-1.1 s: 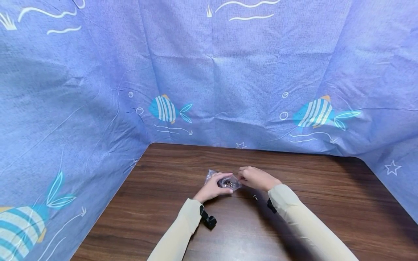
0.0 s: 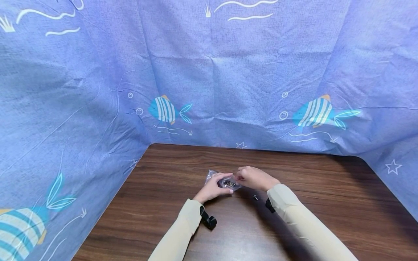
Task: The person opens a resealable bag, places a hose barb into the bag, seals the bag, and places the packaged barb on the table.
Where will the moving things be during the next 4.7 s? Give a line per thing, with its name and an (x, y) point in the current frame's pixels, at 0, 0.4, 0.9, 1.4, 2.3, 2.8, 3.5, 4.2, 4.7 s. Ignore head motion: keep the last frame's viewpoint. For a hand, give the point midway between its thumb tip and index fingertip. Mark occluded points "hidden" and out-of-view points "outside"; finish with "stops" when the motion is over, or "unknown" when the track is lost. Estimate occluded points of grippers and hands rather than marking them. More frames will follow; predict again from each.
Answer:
small metal hose barb: (255, 196) (255, 196) (255, 196) (255, 196) (253, 196) (251, 194) (243, 185) (234, 179) hidden
right hand: (238, 184) (243, 191) (251, 195) (254, 196) (255, 197) (256, 195) (245, 187) (237, 183) (236, 183)

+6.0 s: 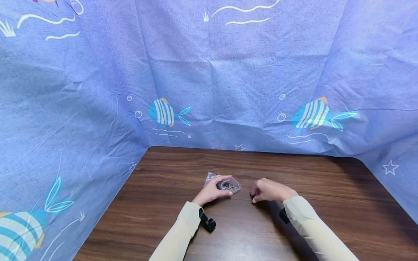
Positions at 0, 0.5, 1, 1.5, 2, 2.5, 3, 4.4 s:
small metal hose barb: (255, 202) (255, 202) (255, 202) (250, 193) (245, 183) (239, 180) (235, 179) hidden
right hand: (254, 201) (256, 204) (257, 203) (252, 195) (245, 185) (240, 181) (237, 182) (239, 185)

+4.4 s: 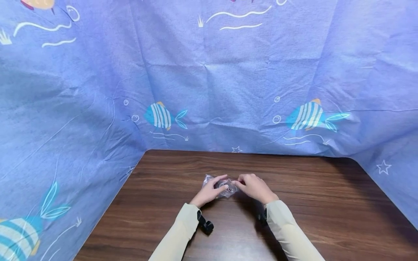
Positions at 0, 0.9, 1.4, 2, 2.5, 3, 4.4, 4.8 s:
clear resealable plastic bag: (224, 186) (224, 189) (223, 192) (222, 194) (225, 195) (231, 191) (236, 185) (236, 185)
left hand: (228, 182) (228, 183) (230, 186) (227, 183) (224, 180) (225, 174) (226, 171) (228, 171)
right hand: (236, 187) (230, 201) (231, 201) (235, 198) (242, 185) (248, 175) (249, 172) (247, 172)

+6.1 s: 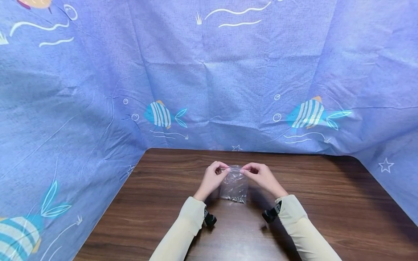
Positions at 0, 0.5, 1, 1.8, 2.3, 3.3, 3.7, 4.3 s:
clear resealable plastic bag: (234, 184) (234, 185) (234, 185) (233, 185) (233, 185) (235, 186) (239, 193) (241, 196)
left hand: (229, 170) (229, 170) (231, 171) (231, 171) (232, 171) (228, 175) (230, 182) (233, 176)
right hand: (241, 172) (241, 172) (238, 173) (237, 173) (237, 172) (246, 175) (251, 184) (252, 178)

